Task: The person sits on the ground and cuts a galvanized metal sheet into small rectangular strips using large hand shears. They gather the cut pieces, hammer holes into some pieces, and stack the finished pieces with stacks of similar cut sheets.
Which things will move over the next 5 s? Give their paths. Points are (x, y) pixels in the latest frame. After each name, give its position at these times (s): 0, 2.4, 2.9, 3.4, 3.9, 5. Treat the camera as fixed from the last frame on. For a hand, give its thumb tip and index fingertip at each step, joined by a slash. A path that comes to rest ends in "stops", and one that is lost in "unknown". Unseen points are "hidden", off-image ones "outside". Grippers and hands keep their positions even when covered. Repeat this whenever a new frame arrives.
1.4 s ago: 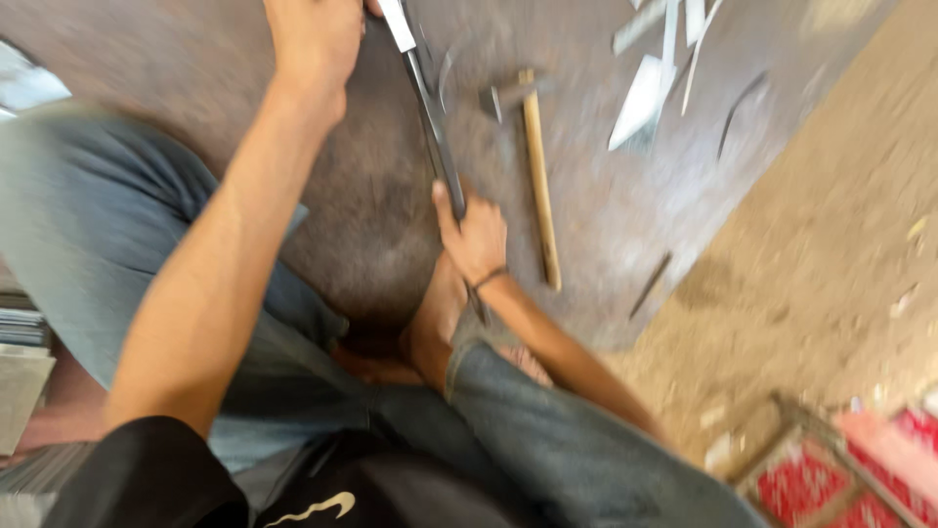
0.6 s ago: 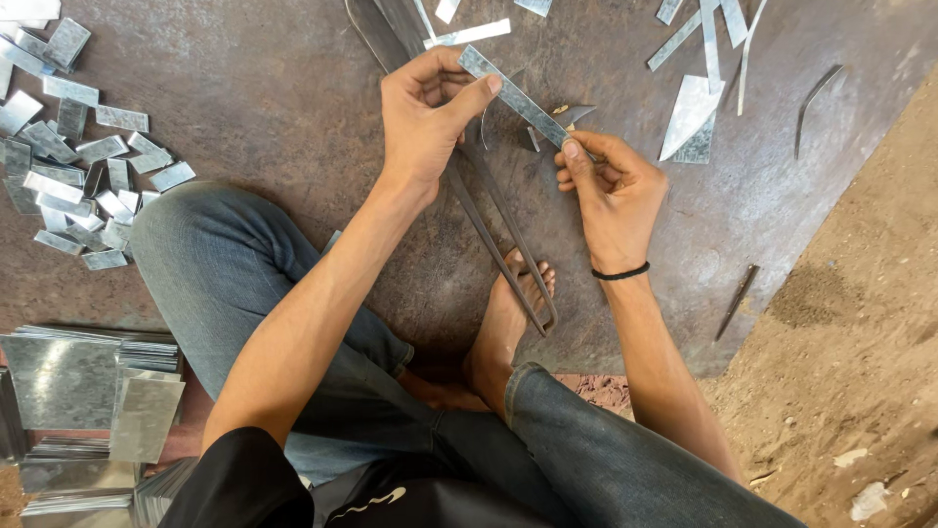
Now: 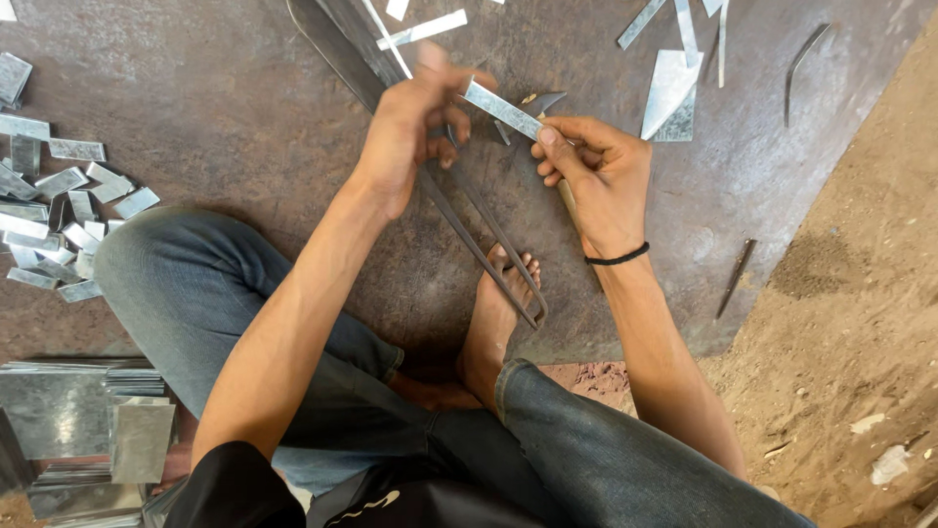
large hand shears: (403, 125) (439, 147) (411, 145) (402, 134) stops
narrow galvanized metal strip: (503, 110) hidden hidden hidden hidden (552, 106)
right hand: (546, 136)/(541, 126) (467, 229)/(481, 235) (449, 254)/(479, 227) (487, 181)/(553, 89) (516, 171)/(521, 84) (565, 102)/(578, 92)

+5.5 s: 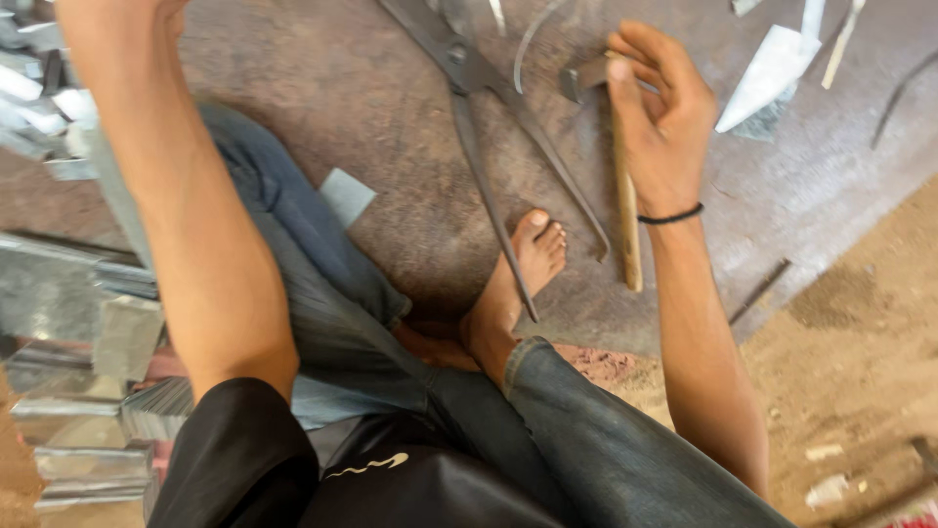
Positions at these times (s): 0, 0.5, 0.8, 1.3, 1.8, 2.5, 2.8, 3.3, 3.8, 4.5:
wooden-handled hammer: (621, 164) (621, 164) (621, 164) (621, 164) (691, 177) (772, 192) (702, 177) (747, 149) (721, 201) (684, 211)
creased rectangular galvanized sheet: (765, 85) (765, 85) (765, 85) (672, 81) (624, 88) (632, 72) (628, 67) (629, 66) (625, 71) (624, 78)
right hand: (611, 65)/(626, 25) (612, 102)/(622, 76) (737, 116)/(784, 106) (681, 137)/(672, 129) (665, 132)/(640, 132) (704, 234)/(729, 221) (652, 256)/(640, 260) (679, 228)/(673, 223) (669, 247)/(660, 238) (651, 266)/(650, 258)

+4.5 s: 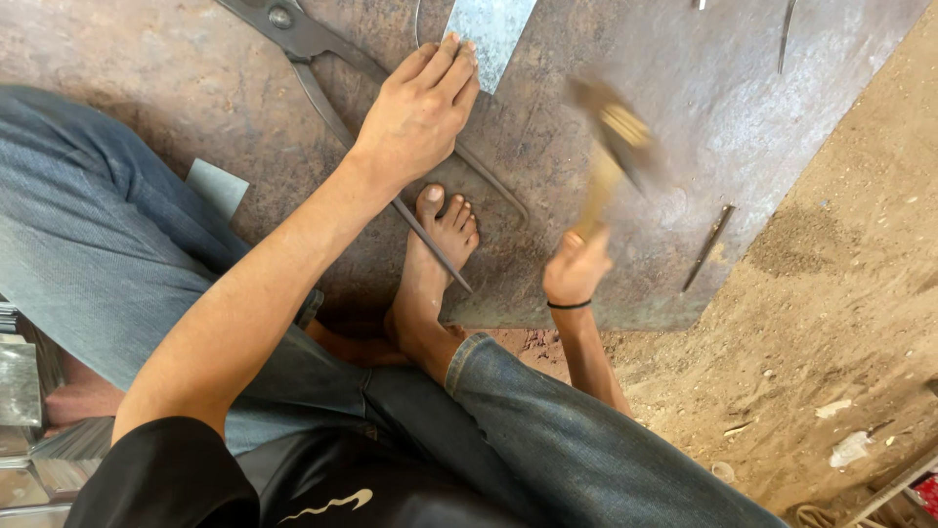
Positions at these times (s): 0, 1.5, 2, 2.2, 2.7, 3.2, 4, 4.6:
wooden-handled hammer: (604, 169) (612, 102) (638, 122) (699, 253) (531, 137) (664, 213) (628, 149) hidden
creased rectangular galvanized sheet: (491, 32) (502, 19) (480, 61) (475, 61) (477, 65) (482, 65) (505, 74) outside
left hand: (449, 96)/(466, 62) (482, 95)/(484, 62) (444, 40)/outside (450, 94)/(433, 40) (450, 96)/(429, 48) (457, 96)/(434, 45) (484, 65)/(482, 40) outside
right hand: (580, 231)/(583, 225) (579, 195)/(567, 208) (596, 224)/(585, 222) (594, 246)/(587, 224) (552, 224)/(558, 229) (584, 254)/(576, 242) (602, 213)/(610, 235) outside

